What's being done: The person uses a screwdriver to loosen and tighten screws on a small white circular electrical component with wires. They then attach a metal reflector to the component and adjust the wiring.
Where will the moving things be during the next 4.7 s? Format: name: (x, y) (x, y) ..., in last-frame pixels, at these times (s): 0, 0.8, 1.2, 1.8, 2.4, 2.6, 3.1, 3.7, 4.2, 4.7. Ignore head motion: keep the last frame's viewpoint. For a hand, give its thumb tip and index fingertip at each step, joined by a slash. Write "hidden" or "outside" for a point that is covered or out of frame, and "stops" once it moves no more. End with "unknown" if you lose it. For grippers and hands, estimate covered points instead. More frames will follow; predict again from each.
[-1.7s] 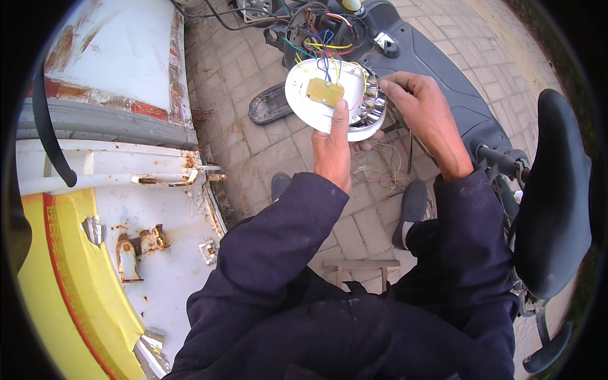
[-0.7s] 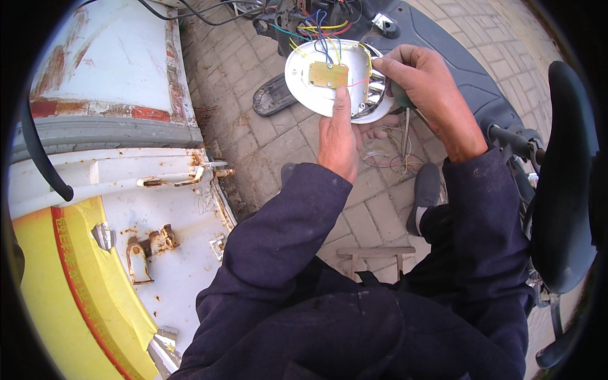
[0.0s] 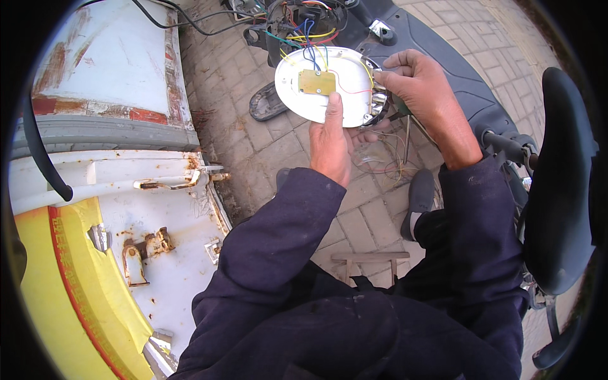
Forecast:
white oval lamp housing with circuit board and wires: (323, 85) (310, 79) (309, 80) (323, 85) (328, 86) (330, 81) (330, 72) (325, 84) (336, 86) (337, 85)
ribbed chrome reflector: (378, 92) (349, 99) (355, 74) (373, 81) (383, 75) (362, 93) (356, 120) (372, 86) (376, 79) (382, 78)
green-handled screwdriver: (407, 116) hidden hidden (415, 123) (421, 117) (407, 131) (405, 143) (411, 121) (416, 114) (418, 113)
left hand: (329, 89)/(355, 88) (326, 92)/(341, 82) (327, 93)/(336, 81) (342, 97)/(354, 90) (351, 95)/(353, 89) (359, 91)/(357, 80) (315, 82)/(348, 82) (342, 91)/(329, 79) (358, 97)/(339, 78) (357, 97)/(343, 79)
right hand: (379, 69)/(385, 70) (375, 107)/(345, 78) (371, 80)/(363, 57) (385, 65)/(372, 66) (392, 57)/(375, 56) (375, 74)/(356, 74) (369, 104)/(358, 107) (382, 73)/(375, 71) (388, 66)/(382, 64) (390, 64)/(387, 60)

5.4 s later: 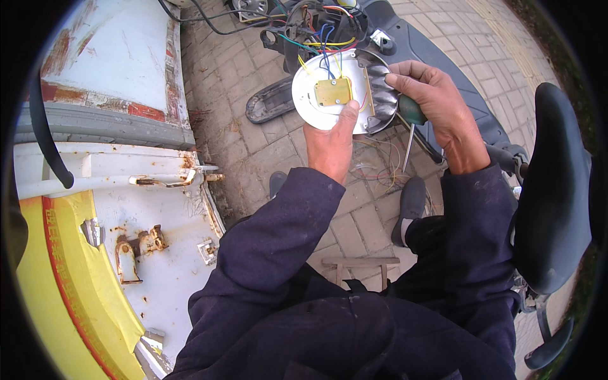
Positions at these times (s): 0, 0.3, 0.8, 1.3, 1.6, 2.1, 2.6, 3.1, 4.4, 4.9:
ribbed chrome reflector: (379, 91) (377, 92) (377, 92) (375, 93) (374, 94) (378, 93) (380, 91) (382, 91) (385, 86) (389, 83)
left hand: (354, 102)/(345, 87) (357, 102)/(342, 86) (354, 99)/(345, 86) (354, 99)/(347, 87) (356, 98)/(347, 87) (371, 104)/(354, 87) (375, 109)/(362, 90) (363, 107)/(362, 92) stops
right hand: (387, 77)/(386, 74) (384, 80)/(382, 78) (385, 83)/(383, 78) (383, 81)/(382, 77) (383, 82)/(381, 77) (386, 81)/(384, 77) (389, 78)/(387, 75) (390, 78)/(388, 73) (394, 71)/(391, 68) (398, 68)/(396, 65)

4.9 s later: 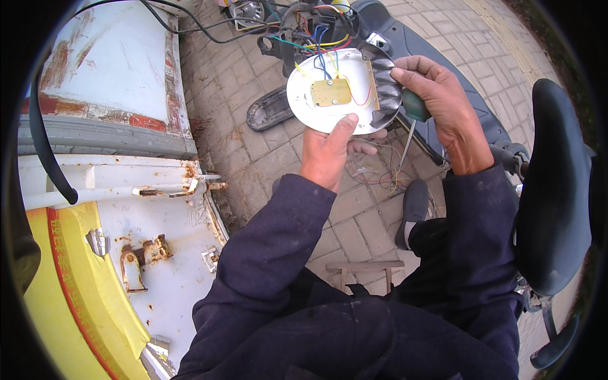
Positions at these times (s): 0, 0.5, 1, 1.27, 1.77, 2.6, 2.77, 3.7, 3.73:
white oval lamp housing with circuit board and wires: (336, 92) (334, 92) (288, 88) (290, 92) (293, 98) (298, 96) stops
ribbed chrome reflector: (385, 87) (381, 90) (337, 84) (339, 91) (342, 95) (346, 89) stops
green-handled screwdriver: (414, 120) (414, 121) (414, 147) (382, 222) (381, 254) stops
clear curved plastic lens: hidden hidden (360, 166) (360, 166) (360, 166) (361, 159) (361, 153) (410, 85) (404, 86)
left hand: (356, 114)/(356, 95) (355, 112)/(355, 94) (303, 104)/(307, 80) (301, 101)/(313, 83) (306, 106)/(310, 87) (311, 107)/(312, 91) (307, 107)/(312, 90) (309, 118)/(314, 91) (308, 117)/(314, 90)
right hand: (393, 72)/(391, 69) (388, 73)/(388, 69) (387, 102)/(389, 102) (364, 203)/(369, 202) (368, 175)/(368, 169) (370, 163)/(373, 162) (366, 154)/(367, 158) (421, 93)/(419, 66) (415, 95)/(412, 67)

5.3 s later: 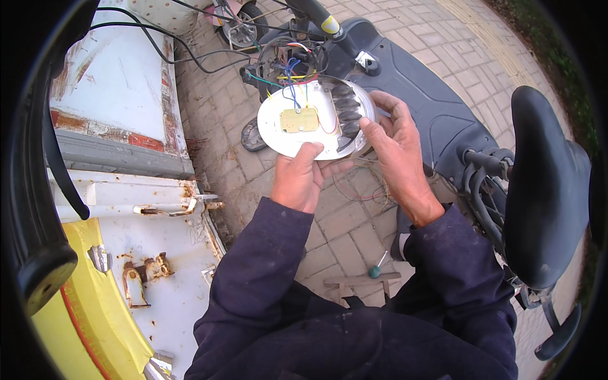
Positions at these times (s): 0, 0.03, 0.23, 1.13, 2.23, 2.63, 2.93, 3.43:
white oval lamp housing with circuit board and wires: (308, 120) (308, 120) (311, 121) (314, 123) (316, 123) (325, 123) (312, 117) (302, 117)
ribbed chrome reflector: (347, 112) (347, 112) (350, 112) (349, 116) (359, 113) (363, 115) (365, 121) (340, 125)
clear curved plastic lens: (368, 118) (367, 118) (370, 117) (367, 117) (381, 113) (383, 111) (382, 115) (359, 119)
left hand: (322, 145)/(320, 117) (322, 145)/(321, 117) (326, 146)/(323, 118) (329, 146)/(333, 123) (329, 148)/(332, 122) (340, 147)/(338, 124) (332, 142)/(336, 129) (322, 136)/(325, 132)
right hand: (364, 118)/(374, 96) (365, 118)/(374, 96) (369, 117)/(373, 97) (367, 120)/(371, 99) (369, 123)/(380, 91) (376, 122)/(387, 91) (375, 125)/(380, 93) (356, 134)/(357, 101)

